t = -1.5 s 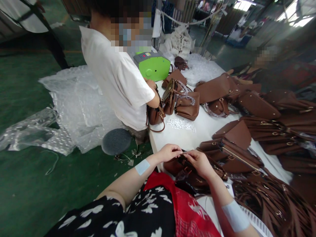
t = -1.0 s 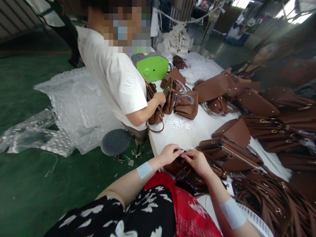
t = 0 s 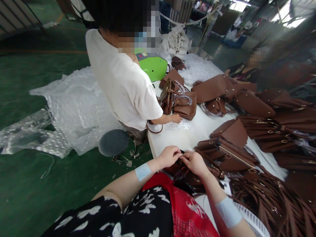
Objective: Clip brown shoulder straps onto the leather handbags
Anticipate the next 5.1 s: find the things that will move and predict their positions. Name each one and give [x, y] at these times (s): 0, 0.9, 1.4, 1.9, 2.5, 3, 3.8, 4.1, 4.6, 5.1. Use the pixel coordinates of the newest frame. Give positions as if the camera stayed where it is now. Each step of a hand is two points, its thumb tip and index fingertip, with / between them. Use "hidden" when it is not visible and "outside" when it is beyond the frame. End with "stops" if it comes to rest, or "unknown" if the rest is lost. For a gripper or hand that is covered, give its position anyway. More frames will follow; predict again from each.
brown leather handbag: [189, 174] [192, 172] [196, 181] [210, 187] [206, 182] [206, 182] [206, 182] [207, 178] [196, 178] [195, 176]
brown shoulder strap: [187, 161] [197, 165] [207, 172] [191, 186] [183, 174] [201, 198] [220, 206] [230, 208] [221, 213] [218, 212]
left hand: [181, 155]/[181, 157] [178, 151]/[179, 147] [198, 166]/[212, 161] [179, 163]/[179, 154] [149, 134]/[145, 130] [194, 178]/[188, 177] [220, 206]/[210, 207] [233, 208]/[222, 208] [236, 189]/[229, 188] [228, 188]/[221, 184]
right hand: [180, 156]/[182, 163] [224, 177]/[217, 171] [219, 183]/[217, 182] [191, 195]/[188, 189] [219, 210]/[216, 207] [220, 221]/[218, 219] [227, 208]/[219, 213] [236, 208]/[224, 200] [221, 187]/[217, 184] [226, 189]/[218, 185]

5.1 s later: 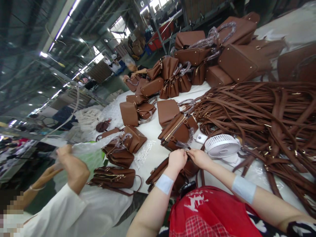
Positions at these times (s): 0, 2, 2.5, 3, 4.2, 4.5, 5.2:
brown leather handbag: [174, 174] [164, 164] hidden hidden hidden hidden hidden
brown shoulder strap: [201, 172] [233, 205] hidden hidden hidden hidden hidden
brown leather handbag: [179, 133] [179, 133] [179, 133] [179, 133] [173, 136] [156, 154] [167, 169]
right hand: [188, 153]/[187, 156] [207, 159]/[197, 150] unknown

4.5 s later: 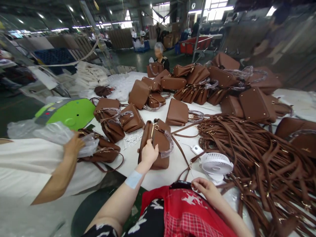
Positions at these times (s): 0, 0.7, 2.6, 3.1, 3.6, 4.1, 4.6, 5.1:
brown leather handbag: [156, 144] [161, 162] [156, 165] [156, 165] [156, 165] [156, 165] [156, 165] [154, 174]
brown shoulder strap: hidden hidden hidden [276, 235] [268, 213] [233, 194] [165, 161] [146, 166]
left hand: [157, 144]/[152, 140] [155, 172]/[158, 156] unknown
right hand: [193, 182]/[192, 186] [197, 194]/[196, 198] [219, 208]/[217, 209] [275, 223]/[276, 224] [279, 211]/[269, 210] [256, 197]/[246, 191] [156, 168]/[158, 168] [113, 184]/[121, 186]

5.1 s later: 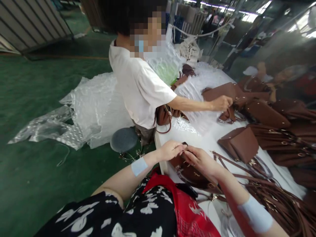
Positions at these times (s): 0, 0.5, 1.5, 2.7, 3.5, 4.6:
brown leather handbag: [190, 170] [189, 168] [190, 168] [193, 166] stops
left hand: [184, 144]/[180, 154] [178, 149]/[178, 147] [178, 145]/[180, 146] [193, 154]/[193, 148] outside outside
right hand: [186, 152]/[186, 158] [182, 144]/[182, 147] [181, 143]/[183, 147] [232, 175]/[228, 169] outside outside

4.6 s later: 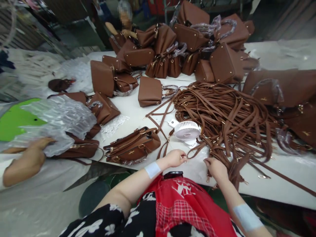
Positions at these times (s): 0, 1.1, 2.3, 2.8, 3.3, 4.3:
brown shoulder strap: [134, 139] [143, 139] stops
left hand: [186, 160]/[186, 157] [98, 161]/[105, 160] [93, 158]/[100, 156] [100, 161]/[103, 158] stops
right hand: [205, 160]/[204, 162] [105, 150]/[108, 151] [93, 159]/[99, 159] [98, 157]/[104, 158] [101, 159]/[107, 159] [98, 160]/[103, 159]

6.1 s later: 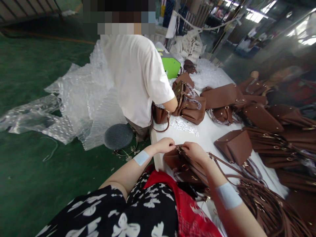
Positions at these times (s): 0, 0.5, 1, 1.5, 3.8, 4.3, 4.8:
brown leather handbag: [185, 167] [186, 167] [187, 168] [188, 169] [210, 180] [249, 208] [249, 208]
brown shoulder strap: [190, 162] [191, 164] [191, 164] [190, 164] [209, 172] [221, 184] [206, 200]
left hand: [176, 148]/[175, 150] [181, 148]/[182, 146] [184, 152]/[184, 154] [185, 153]/[184, 155] [191, 155]/[189, 155] [207, 154]/[211, 150] [199, 186]/[198, 174]
right hand: [183, 148]/[183, 151] [184, 150]/[182, 153] [186, 155]/[184, 158] [185, 157]/[183, 158] unknown

